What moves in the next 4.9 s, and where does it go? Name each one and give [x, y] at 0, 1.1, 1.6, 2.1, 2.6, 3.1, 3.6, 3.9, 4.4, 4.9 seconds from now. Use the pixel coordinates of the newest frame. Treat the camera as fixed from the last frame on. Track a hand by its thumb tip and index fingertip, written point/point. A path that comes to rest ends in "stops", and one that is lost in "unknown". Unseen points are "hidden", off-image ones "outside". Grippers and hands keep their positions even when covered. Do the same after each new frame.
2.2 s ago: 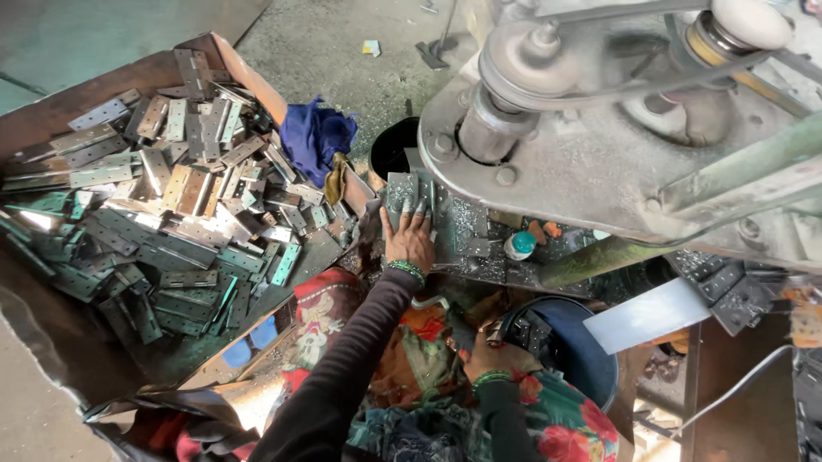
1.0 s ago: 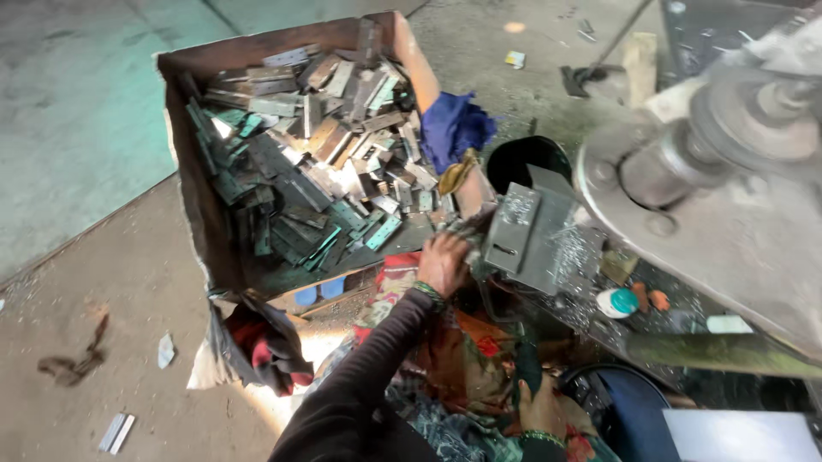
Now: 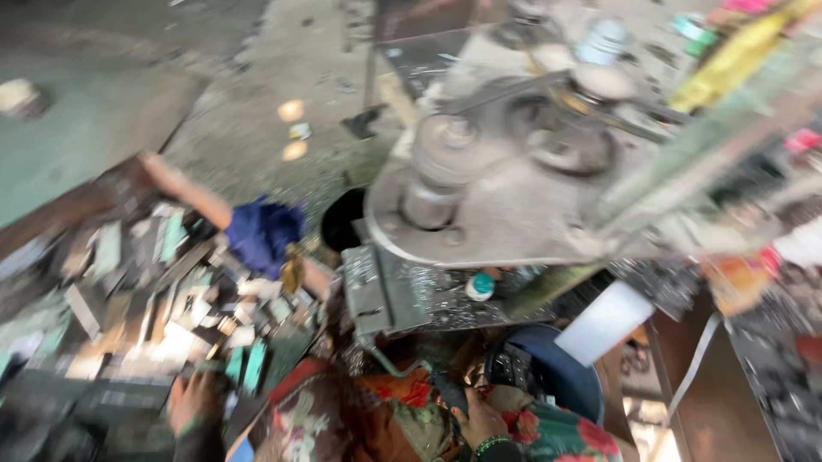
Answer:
steel hinge: hidden [211, 391] [381, 295] [391, 304] [395, 302] [398, 311] [393, 304] [394, 304] [388, 291] [387, 285]
left hand: [224, 370]/[219, 345] [241, 373]/[216, 370] [387, 310]/[381, 290] [409, 329]/[398, 297] [411, 325]/[398, 306] [409, 326]/[403, 304] [399, 321]/[392, 307] [401, 323]/[389, 297] [401, 317]/[392, 293] [397, 317]/[392, 294]

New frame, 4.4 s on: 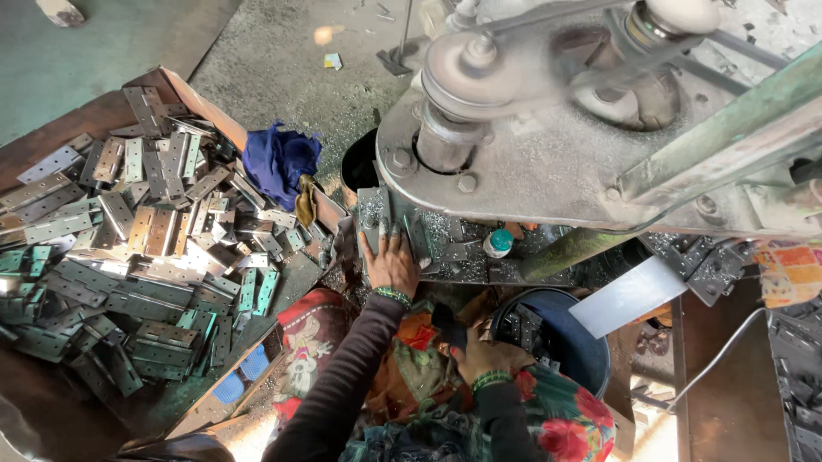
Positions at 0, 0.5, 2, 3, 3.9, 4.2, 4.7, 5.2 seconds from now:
steel hinge: [399, 232] [399, 225] [393, 207] [401, 245] [402, 232] [401, 236] [401, 236] [400, 228]
left hand: [409, 258]/[403, 234] [406, 258]/[403, 235] [402, 225]/[402, 199] [428, 273]/[422, 236] [416, 269]/[407, 241] [411, 270]/[403, 240] [412, 268]/[404, 241] [408, 261]/[403, 236]

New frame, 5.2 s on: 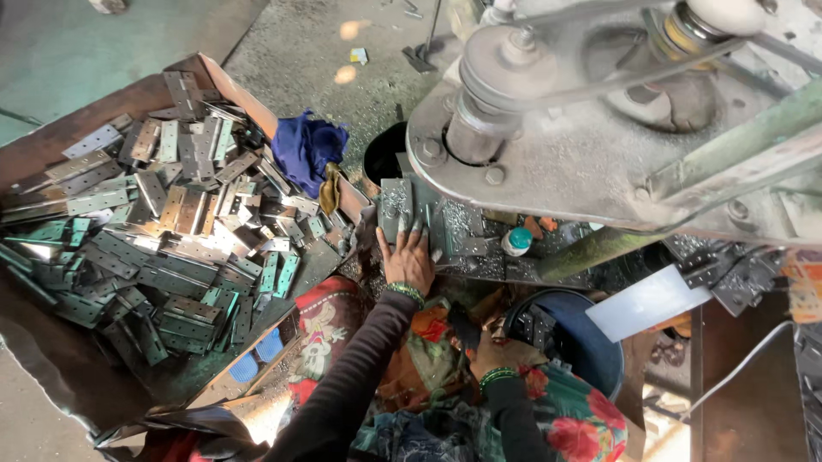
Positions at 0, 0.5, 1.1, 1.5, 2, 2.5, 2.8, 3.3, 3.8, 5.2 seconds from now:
metal crank lever with black grip: [462, 326] [462, 331] [464, 331] [459, 331] [470, 331] [475, 325] [479, 329] [476, 327] [466, 331] [465, 322]
steel hinge: [420, 221] [420, 211] [420, 202] [422, 199] [414, 200] [275, 278] hidden hidden hidden hidden
steel hinge: [268, 272] [268, 272] [268, 272] [268, 272] [268, 272] [268, 272] [268, 272] [268, 272] [406, 272] [420, 216]
left hand: [426, 254]/[423, 228] [428, 247]/[423, 223] [425, 234]/[421, 212] [426, 230]/[423, 205] [437, 228]/[433, 198] [303, 279]/[280, 259] [289, 270]/[268, 265] [274, 275]/[261, 274] [412, 264]/[411, 253] [432, 250]/[424, 224]
right hand: [468, 352]/[484, 319] [460, 343]/[482, 314] [465, 345]/[488, 322] [444, 340]/[468, 311] [470, 346]/[487, 326] [475, 342]/[489, 326] [477, 342]/[492, 329] [473, 342]/[489, 330] [461, 343]/[479, 324] [468, 340]/[490, 311]

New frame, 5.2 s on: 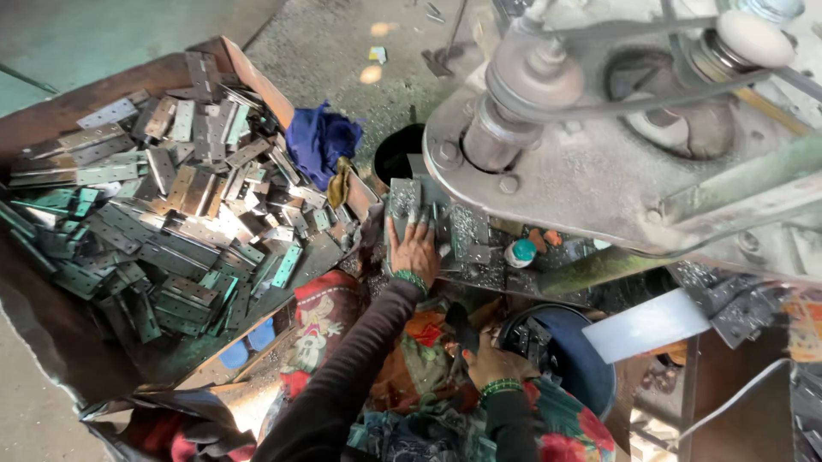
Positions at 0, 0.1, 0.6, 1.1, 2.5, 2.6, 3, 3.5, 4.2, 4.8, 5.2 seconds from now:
steel hinge: [426, 218] [428, 216] [428, 207] [429, 202] [428, 224] [428, 226] [428, 228] [428, 227] [429, 212] [430, 203] [430, 200]
left hand: [435, 254]/[429, 226] [438, 250]/[430, 221] [433, 244]/[429, 222] [430, 232]/[429, 207] [442, 241]/[426, 225] [452, 258]/[443, 239] [426, 262]/[426, 242] [429, 262]/[429, 239] [428, 250]/[429, 226] [428, 240]/[430, 217] [435, 239]/[434, 219]
right hand: [462, 346]/[487, 319] [455, 348]/[479, 321] [464, 354]/[482, 327] [462, 362]/[480, 328] [454, 346]/[477, 321] [454, 347]/[480, 322] [462, 347]/[486, 326] [453, 354]/[475, 332] [463, 351]/[488, 326] [459, 352]/[481, 330] [440, 342]/[468, 320]

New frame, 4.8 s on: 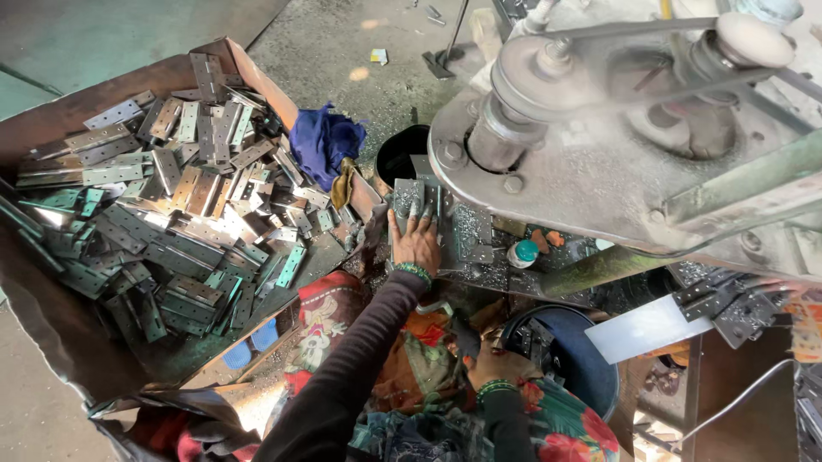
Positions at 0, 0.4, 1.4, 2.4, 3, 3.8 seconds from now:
steel hinge: [433, 204] [434, 201] [284, 269] hidden hidden hidden
steel hinge: [292, 266] [292, 266] [292, 266] hidden [280, 260] [423, 235]
left hand: [431, 241]/[432, 218] [437, 240]/[437, 219] [304, 267]/[293, 248] [296, 258]/[292, 235] [298, 264]/[301, 252] [419, 251]/[428, 243]
right hand: [462, 353]/[483, 331] [443, 343]/[471, 321] [473, 353]/[488, 339] [473, 355]/[489, 341] [471, 353]/[487, 339] [460, 353]/[482, 336]

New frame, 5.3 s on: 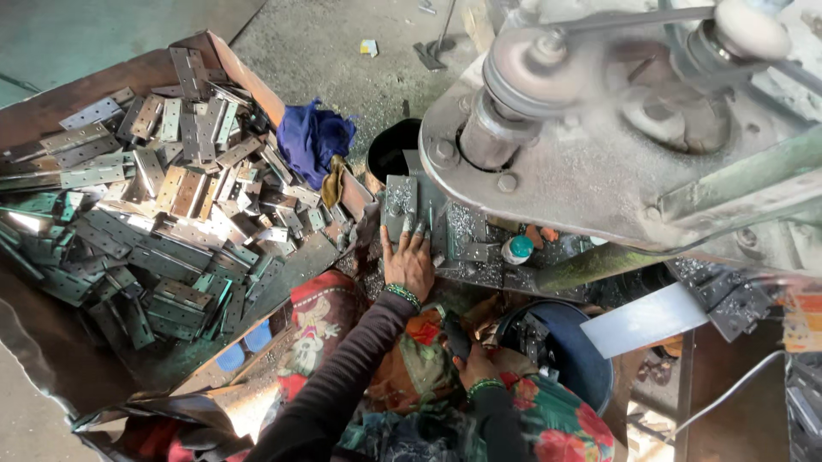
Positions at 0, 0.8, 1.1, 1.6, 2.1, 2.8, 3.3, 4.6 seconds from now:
steel hinge: [423, 225] [424, 204] [423, 200] [425, 195] [419, 255] [430, 236] [425, 224] [426, 216]
left hand: [427, 258]/[424, 237] [426, 237]/[424, 212] [426, 240]/[425, 212] [431, 220]/[429, 198] [427, 280]/[426, 257] [452, 266]/[447, 238] [428, 250]/[426, 226] [426, 253]/[429, 224]

